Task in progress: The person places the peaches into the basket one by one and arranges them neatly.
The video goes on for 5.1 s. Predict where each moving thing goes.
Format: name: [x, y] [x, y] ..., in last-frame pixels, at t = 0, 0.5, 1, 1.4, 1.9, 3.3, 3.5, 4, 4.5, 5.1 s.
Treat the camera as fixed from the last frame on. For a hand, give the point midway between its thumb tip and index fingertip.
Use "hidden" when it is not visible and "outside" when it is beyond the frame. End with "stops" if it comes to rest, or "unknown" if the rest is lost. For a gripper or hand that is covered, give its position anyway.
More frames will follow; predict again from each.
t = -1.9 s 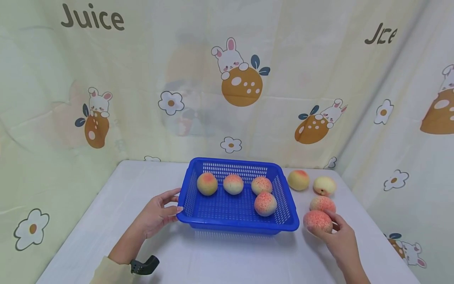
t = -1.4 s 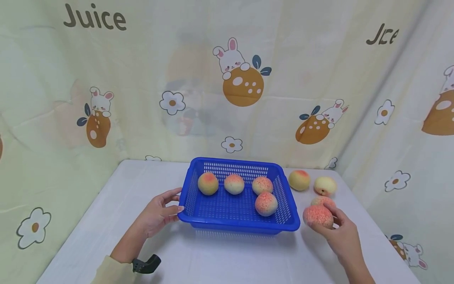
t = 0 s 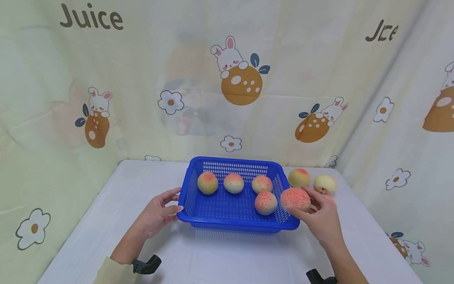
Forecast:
pink speckled peach: [295, 200] [280, 197] [270, 195] [263, 194] [256, 194] [241, 195] [239, 196] [238, 196] [236, 198] [235, 200]
right hand: [300, 192] [285, 189] [275, 188] [269, 187] [262, 187] [246, 190] [245, 191] [244, 192] [243, 193] [242, 195]

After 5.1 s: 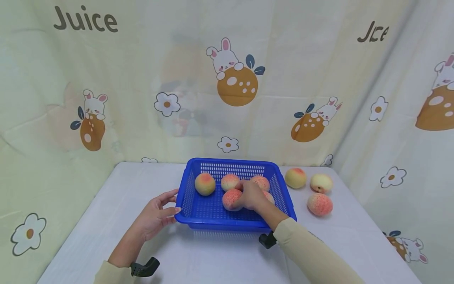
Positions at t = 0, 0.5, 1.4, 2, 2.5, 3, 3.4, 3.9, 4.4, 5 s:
right hand: [239, 196] [236, 193] [240, 189] [257, 182] [276, 178] [301, 175] [317, 179] [325, 183] [323, 188] [321, 192]

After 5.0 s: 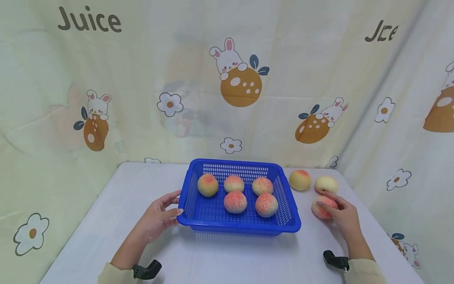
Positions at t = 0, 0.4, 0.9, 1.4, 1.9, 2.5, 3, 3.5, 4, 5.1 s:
pink speckled peach: [324, 207] [324, 207] [325, 208] [325, 208] [323, 210] [320, 209] [317, 207] [318, 206] [316, 205] [297, 199]
right hand: [325, 194] [326, 196] [326, 197] [327, 199] [326, 199] [323, 198] [322, 195] [323, 194] [321, 192] [303, 188]

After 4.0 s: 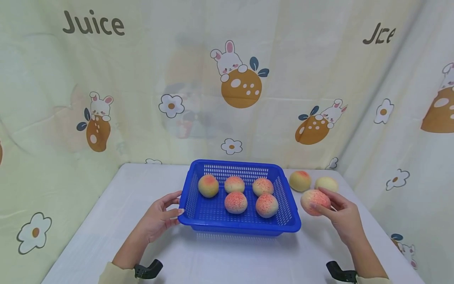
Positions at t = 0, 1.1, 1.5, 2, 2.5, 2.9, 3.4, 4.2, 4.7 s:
pink speckled peach: [315, 203] [297, 198] [290, 196] [283, 195] [276, 196] [269, 195] [259, 194] [239, 196] [230, 196]
right hand: [321, 192] [303, 188] [296, 187] [288, 186] [281, 186] [274, 186] [264, 186] [244, 187] [236, 185]

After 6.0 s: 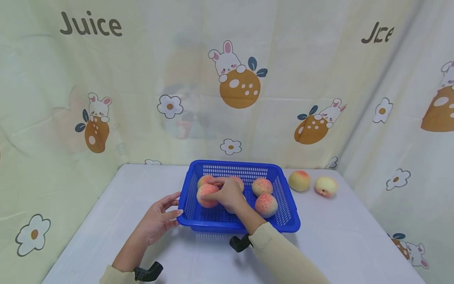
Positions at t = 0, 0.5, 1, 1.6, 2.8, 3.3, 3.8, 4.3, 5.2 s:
pink speckled peach: [208, 196] [206, 198] [205, 200] [204, 203] stops
right hand: [213, 187] [212, 189] [211, 191] [208, 194] [209, 194] [209, 194] [211, 192] [223, 190] [266, 181]

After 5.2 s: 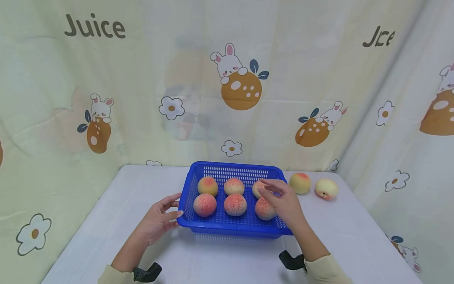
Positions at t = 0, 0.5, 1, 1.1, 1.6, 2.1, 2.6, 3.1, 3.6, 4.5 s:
right hand: [266, 183] [294, 179] [314, 183] [319, 184] [332, 183] [335, 177] [335, 176] [333, 176] [332, 178] [333, 181]

